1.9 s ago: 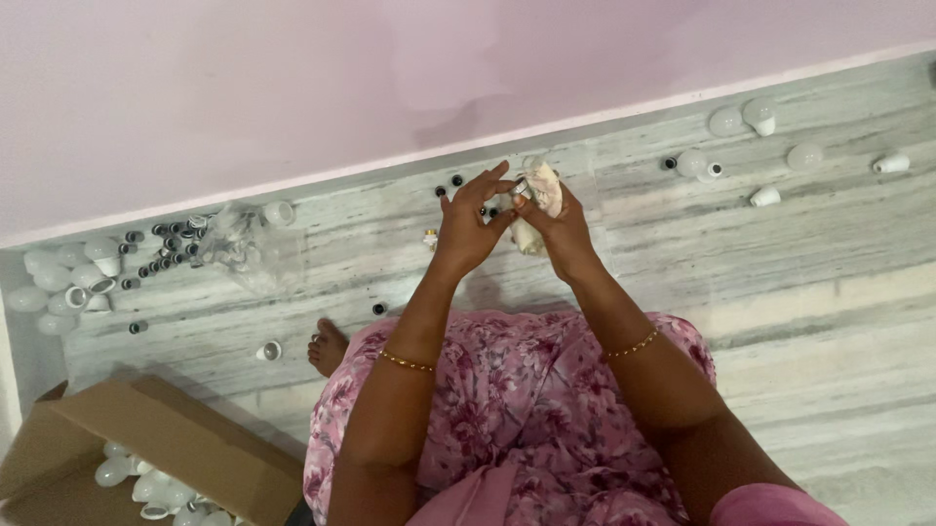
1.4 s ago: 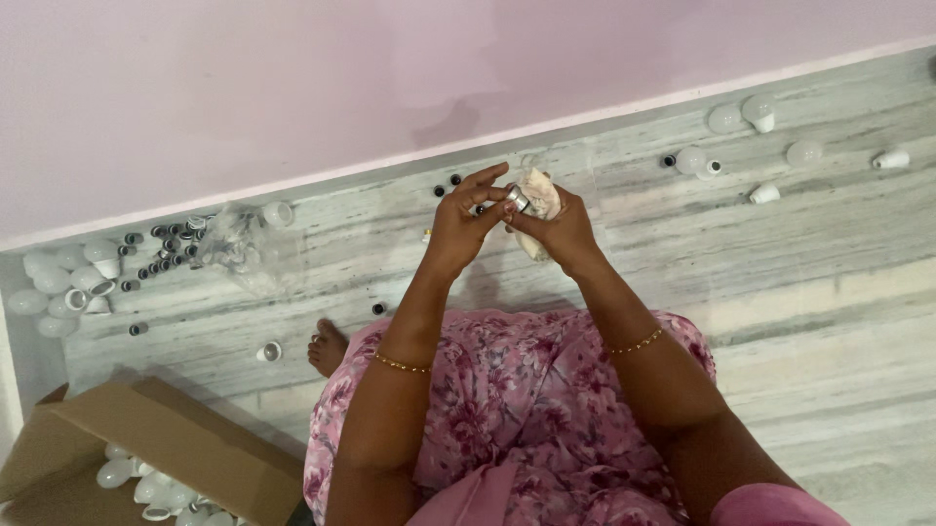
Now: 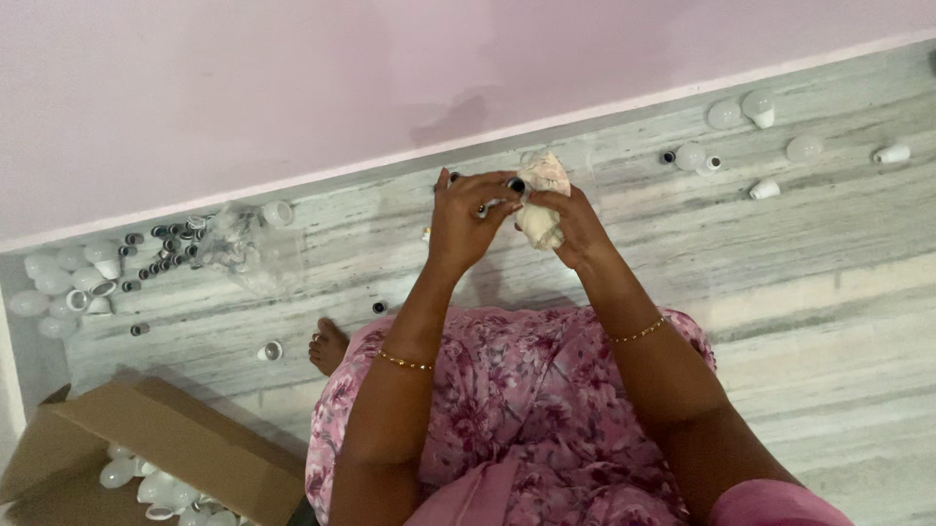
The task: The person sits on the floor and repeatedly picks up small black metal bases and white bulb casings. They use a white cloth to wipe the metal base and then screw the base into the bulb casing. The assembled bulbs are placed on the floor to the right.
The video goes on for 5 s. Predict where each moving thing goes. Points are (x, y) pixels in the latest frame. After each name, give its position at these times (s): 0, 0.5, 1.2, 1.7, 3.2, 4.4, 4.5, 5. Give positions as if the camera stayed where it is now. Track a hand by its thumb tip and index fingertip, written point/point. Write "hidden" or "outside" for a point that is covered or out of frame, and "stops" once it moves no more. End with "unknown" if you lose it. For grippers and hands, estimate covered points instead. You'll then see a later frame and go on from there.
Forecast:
left hand: (514, 203)/(511, 195) (504, 197)/(505, 190) (508, 198)/(507, 189) (506, 196)/(500, 187) (506, 191)/(512, 183) (506, 188)/(494, 168) (505, 188)/(491, 175) (510, 204)/(508, 182)
right hand: (535, 191)/(523, 182) (540, 192)/(526, 180) (545, 189)/(532, 173) (551, 186)/(534, 175) (512, 206)/(517, 187) (517, 198)/(524, 175) (514, 201)/(520, 177) (523, 201)/(524, 174)

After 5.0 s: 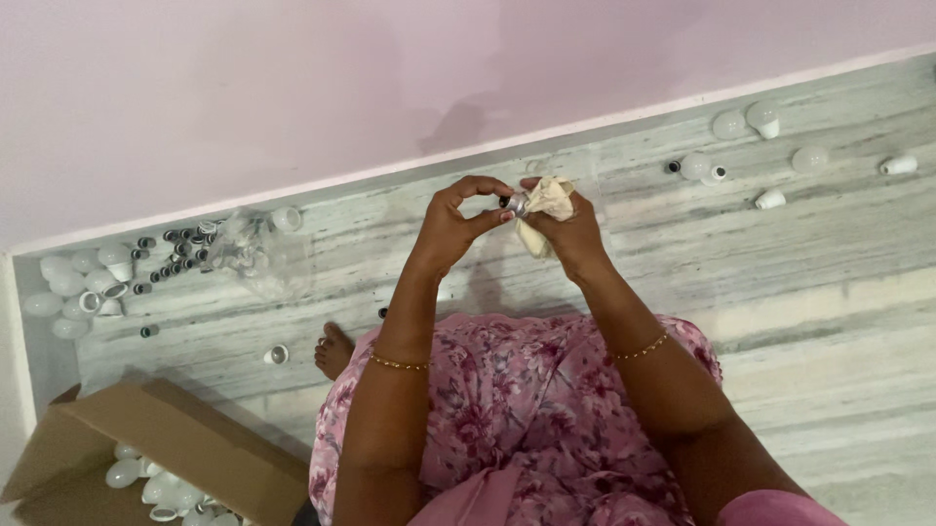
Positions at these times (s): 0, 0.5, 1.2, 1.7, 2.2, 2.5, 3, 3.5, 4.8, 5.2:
white wiping cloth: (546, 206) (545, 202) (546, 226) (556, 198) (513, 213) (532, 202) (544, 188) (538, 198) (557, 195) (535, 199)
black and silver bulb base: (515, 205) (514, 202) (519, 214) (500, 192) (493, 189) (500, 205) (105, 323) hidden hidden hidden
black and silver bulb base: (475, 216) (475, 216) (475, 216) (475, 216) (475, 216) (475, 216) (475, 216) (475, 216) (472, 218) (496, 200)
left hand: (511, 214)/(510, 192) (510, 213)/(511, 188) (511, 223)/(522, 191) (510, 204)/(512, 172) (487, 194)/(490, 184) (497, 205)/(501, 197) (111, 326)/(118, 319) (150, 478)/(164, 473) (469, 220)/(465, 211) (492, 215)/(493, 187)
right hand: (524, 211)/(526, 184) (521, 209)/(526, 174) (532, 213)/(517, 204) (545, 191)/(538, 184) (509, 218)/(506, 190) (524, 198)/(520, 192) (540, 180)/(535, 173) (532, 188)/(531, 177) (557, 181)/(552, 173) (535, 191)/(535, 171)

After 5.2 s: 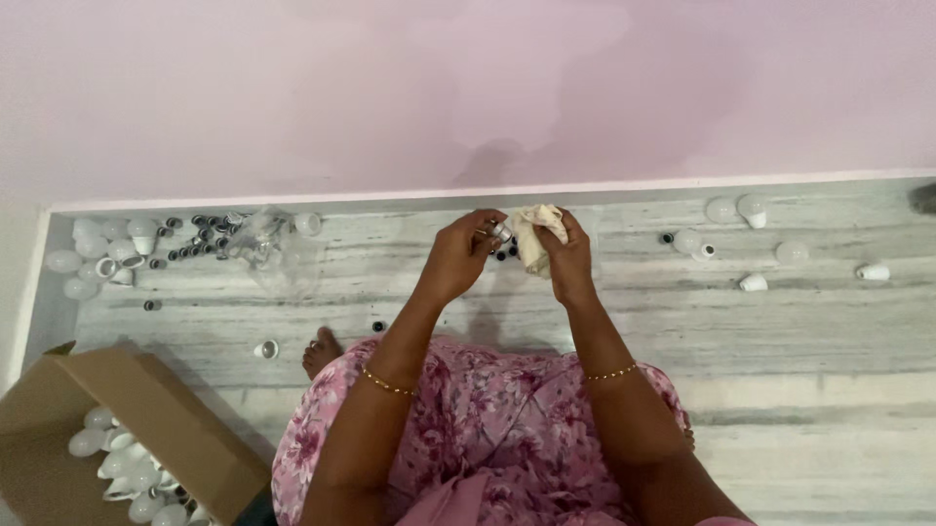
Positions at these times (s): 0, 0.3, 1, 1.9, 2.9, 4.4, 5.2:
white wiping cloth: (535, 234) (520, 241) (501, 240) (509, 238) (527, 252) (526, 239) (527, 238)
black and silver bulb base: (499, 232) (492, 221) hidden (491, 219) (500, 223) (493, 209) (488, 223)
left hand: (496, 242)/(499, 217) (497, 239)/(491, 202) (493, 238)/(497, 203) (501, 237)/(486, 185) (508, 247)/(501, 193) (493, 222)/(498, 194) (486, 230)/(493, 204)
right hand: (537, 227)/(538, 209) (514, 237)/(513, 219) (512, 246)/(506, 217) (507, 251)/(502, 214) (528, 242)/(515, 229) (525, 232)/(520, 219) (526, 230)/(519, 227)

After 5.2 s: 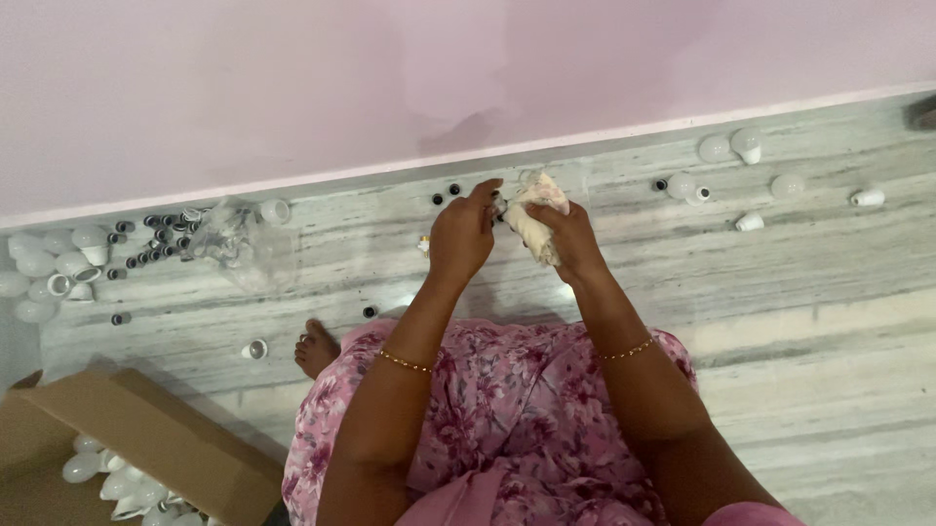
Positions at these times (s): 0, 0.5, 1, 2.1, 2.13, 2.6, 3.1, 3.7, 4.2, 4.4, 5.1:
white wiping cloth: (535, 213) (535, 210) (554, 202) (533, 207) (533, 206) (534, 210) (530, 211) (534, 207) stops
black and silver bulb base: (497, 206) (487, 191) (500, 200) (497, 196) (498, 196) (501, 202) (505, 194) (506, 196) (513, 191) (504, 195) (509, 198)
left hand: (490, 208)/(497, 179) (481, 200)/(471, 161) (490, 202)/(497, 179) (496, 191)/(493, 191) (496, 190)/(493, 193) (504, 202)/(503, 184) (505, 196)/(508, 179) (507, 197)/(504, 183) (505, 198)/(499, 176) (503, 197)/(494, 182) (508, 198)/(515, 181)
right hand: (534, 206)/(525, 202) (532, 205)/(526, 198) (557, 195)/(541, 185) (513, 213)/(521, 193) stops

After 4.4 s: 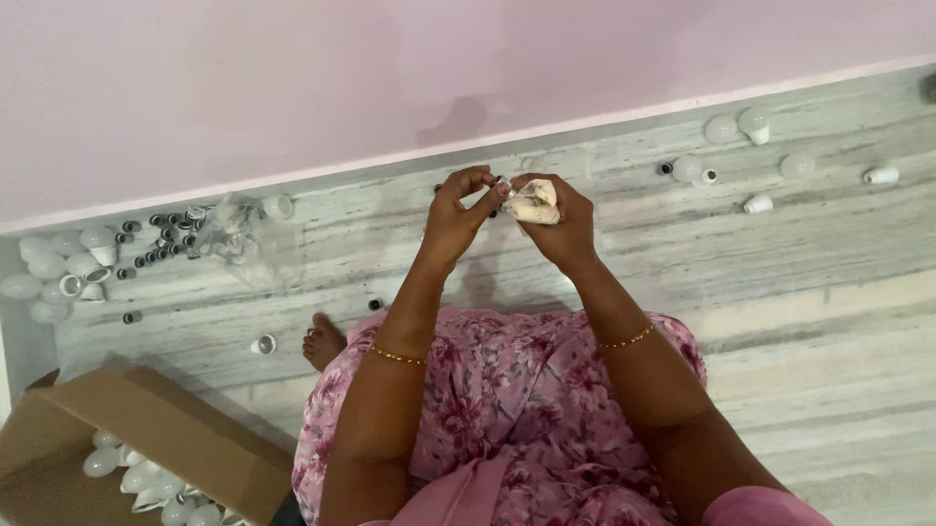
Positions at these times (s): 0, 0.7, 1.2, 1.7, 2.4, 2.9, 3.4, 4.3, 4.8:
white wiping cloth: (534, 202) (541, 201) (542, 199) (529, 196) (524, 213) (514, 206) (503, 215) (497, 223) (558, 186)
black and silver bulb base: (503, 187) (508, 191) (511, 186) (488, 172) (514, 197) (493, 177) (495, 190) (488, 182) hidden
left hand: (502, 189)/(494, 175) (507, 190)/(513, 172) (506, 192)/(510, 165) (481, 174)/(485, 154) (517, 209)/(510, 187) (488, 179)/(492, 166) (488, 185)/(489, 179) (492, 185)/(493, 165) (206, 201)/(214, 193)
right hand: (511, 207)/(521, 181) (516, 208)/(526, 184) (523, 203)/(529, 180) (511, 206)/(517, 187) (510, 218)/(515, 190) (506, 212)/(512, 182) (502, 223)/(494, 193) (507, 233)/(489, 188) (552, 188)/(560, 150)

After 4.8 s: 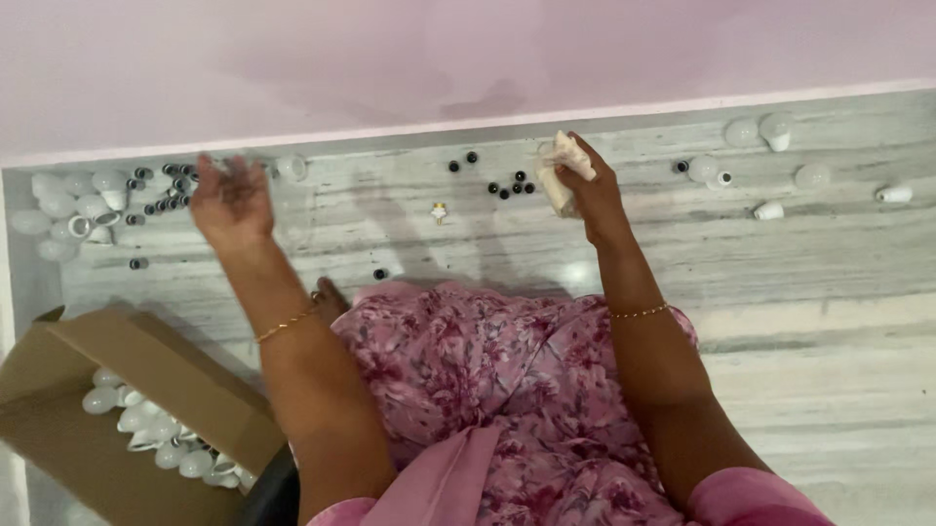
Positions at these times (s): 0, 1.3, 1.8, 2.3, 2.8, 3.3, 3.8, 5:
white wiping cloth: (563, 171) (579, 166) (588, 168) (552, 165) (523, 194) stops
black and silver bulb base: (493, 187) (493, 187) (491, 194) (508, 174) (507, 181) (514, 185) (510, 185) (508, 175)
left hand: (212, 169)/(220, 162) (482, 223)/(482, 215) (493, 206)/(493, 197) (507, 185)/(508, 166) (504, 189)/(506, 166) (506, 194)/(494, 151) (506, 190)/(496, 152) (508, 187)/(498, 137)
right hand: (557, 172)/(567, 135) (582, 158)/(587, 145) (589, 160)/(596, 146) (546, 169)/(547, 144) (521, 193)/(512, 164) (521, 202)/(506, 165) (520, 203)/(509, 158) (522, 178)/(511, 157)

